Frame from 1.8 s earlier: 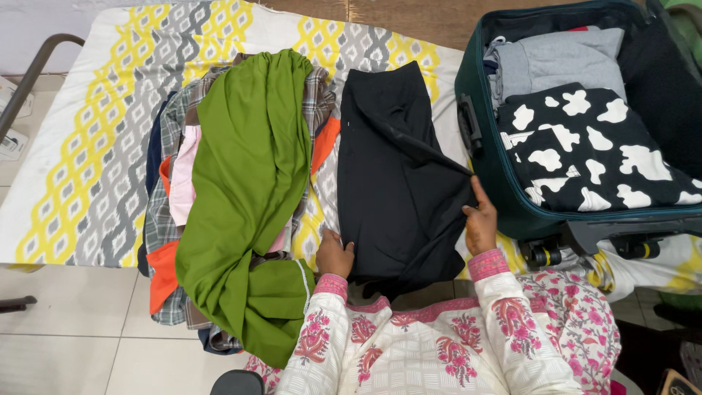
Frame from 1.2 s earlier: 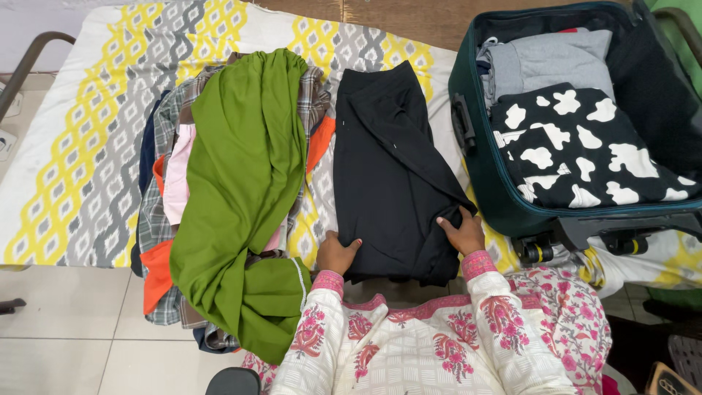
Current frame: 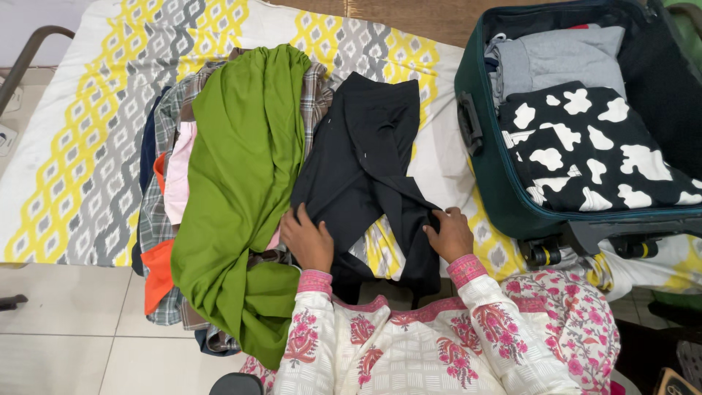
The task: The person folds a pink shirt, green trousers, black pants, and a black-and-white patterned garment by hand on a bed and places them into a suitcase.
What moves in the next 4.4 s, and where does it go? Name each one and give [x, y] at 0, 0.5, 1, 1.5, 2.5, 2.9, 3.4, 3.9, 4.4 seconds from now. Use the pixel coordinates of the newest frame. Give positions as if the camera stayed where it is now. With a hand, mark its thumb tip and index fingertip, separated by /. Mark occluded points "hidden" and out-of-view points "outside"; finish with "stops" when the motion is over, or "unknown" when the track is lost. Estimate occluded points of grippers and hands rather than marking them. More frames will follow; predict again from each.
black drawstring pants: [367, 181] [359, 173] [357, 171] [381, 173] [389, 177] [389, 177] [393, 174] [394, 178] [388, 185]
left hand: [322, 223]/[300, 205] [370, 249]/[353, 213] [372, 266]/[352, 213] [371, 269]/[352, 214] [368, 266]/[352, 222] [414, 282]/[403, 256] [312, 222]/[294, 208] [310, 198]/[299, 200] [297, 221]/[273, 220]
right hand: [425, 228]/[434, 213] [376, 188]/[372, 173] [378, 176]/[367, 152] [453, 144]/[460, 131] [436, 245]/[442, 218] [440, 251]/[465, 214] [462, 272]/[451, 270] [444, 243]/[454, 218] [444, 242]/[453, 218]

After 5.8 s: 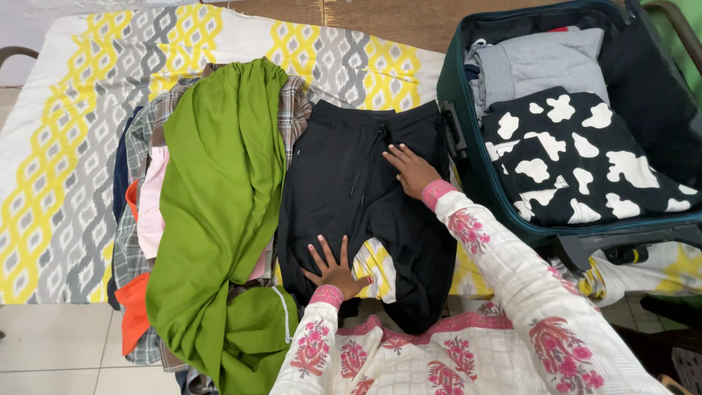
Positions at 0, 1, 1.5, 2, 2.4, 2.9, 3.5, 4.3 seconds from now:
black drawstring pants: [367, 206] [373, 211] [375, 214] [376, 215] [375, 208] [377, 207] [381, 215] [383, 226]
left hand: [375, 281]/[344, 236] [366, 285]/[348, 247] [349, 292]/[348, 277] [320, 266]/[307, 256] [324, 264]/[298, 258] [330, 258]/[313, 246] [362, 273]/[365, 268] [412, 357]/[421, 341]
right hand: [402, 177]/[391, 152] [420, 254]/[418, 226] [412, 303]/[397, 266] [410, 268]/[409, 253] [447, 246]/[467, 236] [401, 273]/[398, 270] [391, 281]/[385, 271] [405, 243]/[382, 255]

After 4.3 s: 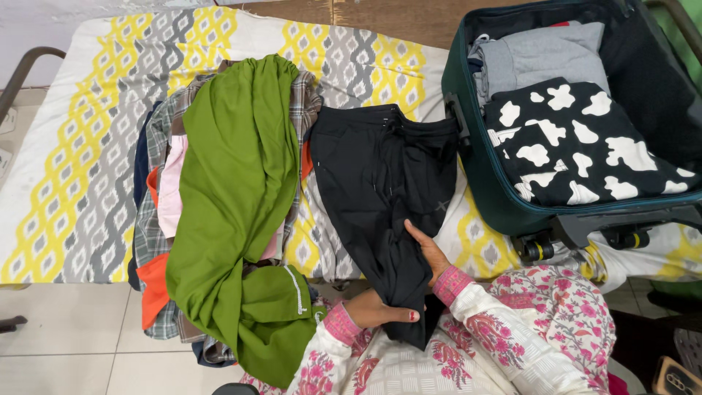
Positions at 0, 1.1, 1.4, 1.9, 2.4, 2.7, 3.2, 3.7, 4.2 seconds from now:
black drawstring pants: [387, 203] [321, 130] [254, 122] [250, 164] [243, 162] [249, 160] [248, 164] [238, 171] [247, 171]
left hand: [413, 319]/[422, 307] [269, 187]/[260, 157] [180, 198]/[180, 165] [235, 251]/[194, 223] [232, 236]/[201, 208] [242, 234]/[216, 209] [249, 244]/[215, 207] [245, 255]/[222, 206] [251, 249]/[218, 217]
right hand: [408, 221]/[387, 233] [362, 63]/[344, 73] [306, 35]/[297, 36] [271, 122]/[275, 123] [230, 169]/[233, 131] [242, 186]/[234, 152] [259, 264]/[253, 231] [223, 386]/[205, 360] [253, 246]/[231, 224]

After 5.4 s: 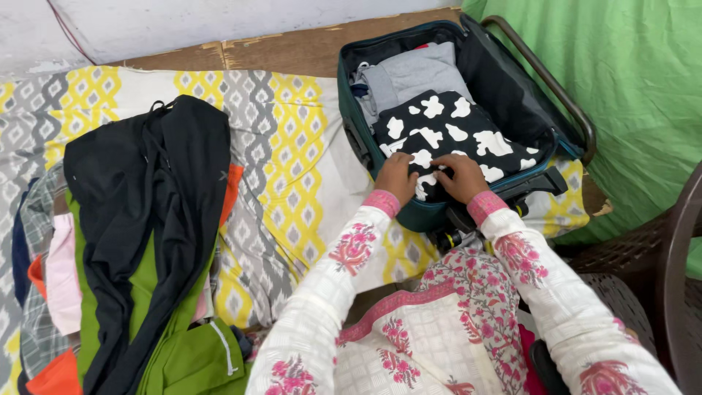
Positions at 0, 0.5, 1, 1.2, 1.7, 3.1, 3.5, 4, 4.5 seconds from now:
black-and-white cow-print pants: [448, 143] [464, 140] [458, 135] [464, 132] [472, 134] [464, 139] [472, 147] [396, 171] [273, 204]
left hand: [416, 174]/[412, 159] [439, 181]/[403, 157] [454, 204]/[441, 161] [456, 194]/[447, 171] [455, 193]/[440, 155] [429, 168]/[406, 166] [432, 191]/[410, 160] [350, 202]/[330, 153] [248, 232]/[230, 186]
right hand: [432, 173]/[431, 163] [465, 173]/[464, 163] [484, 190]/[485, 160] [481, 197]/[479, 163] [491, 173]/[489, 155] [523, 154]/[533, 155] [493, 165]/[497, 149] [511, 131]/[460, 125] [348, 196]/[333, 166]

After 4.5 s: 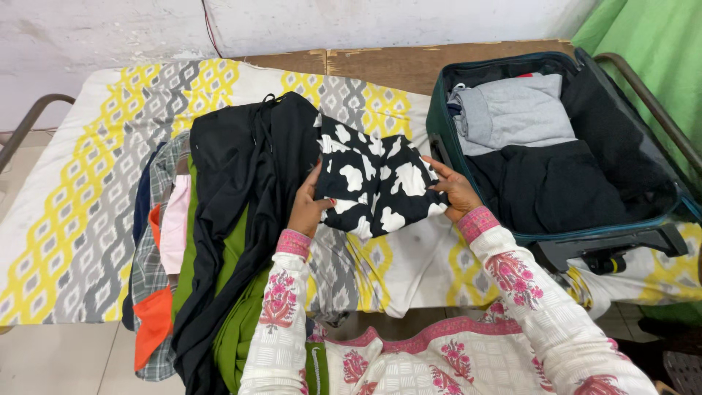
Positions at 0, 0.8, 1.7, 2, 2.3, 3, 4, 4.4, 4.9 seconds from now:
black-and-white cow-print pants: [378, 178] [357, 183] [352, 172] [352, 173] [350, 172] [357, 177] [363, 218] [367, 224] [366, 224]
left hand: [334, 205]/[325, 161] [328, 232]/[312, 204] [352, 234]/[346, 208] [352, 233]/[346, 207] [352, 232]/[346, 207] [348, 233]/[348, 212] [319, 267]/[303, 258] [330, 294]/[309, 278] [335, 261]/[320, 245]
right hand: [431, 190]/[421, 159] [406, 212]/[408, 195] [366, 215]/[365, 192] [371, 190]/[371, 168] [372, 164]/[364, 127] [377, 192]/[362, 176] [385, 299]/[364, 281] [392, 316]/[366, 293] [395, 259]/[397, 239]

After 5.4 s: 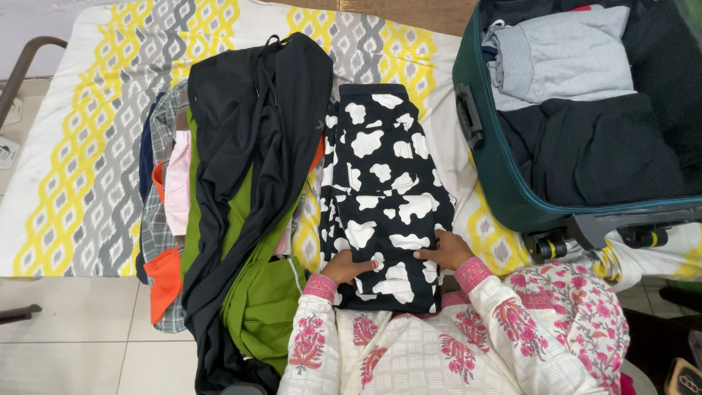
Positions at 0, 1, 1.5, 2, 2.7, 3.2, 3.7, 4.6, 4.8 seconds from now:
black-and-white cow-print pants: [384, 200] [384, 199] [386, 200] [390, 204] [386, 209] [388, 231] [385, 238] [386, 221] [384, 218]
left hand: [375, 264]/[359, 268] [357, 240]/[342, 204] [384, 283]/[400, 252] [347, 231]/[347, 209] [401, 316]/[411, 310] [376, 374]/[377, 371] [366, 251]/[350, 232] [362, 254]/[347, 246] [375, 263]/[369, 249]
right hand: [417, 257]/[435, 246] [390, 262]/[411, 209] [412, 260]/[394, 228] [402, 285]/[385, 275] [418, 239]/[411, 230] [383, 317]/[360, 296] [375, 348]/[360, 331] [350, 221]/[355, 193] [335, 212]/[327, 183]

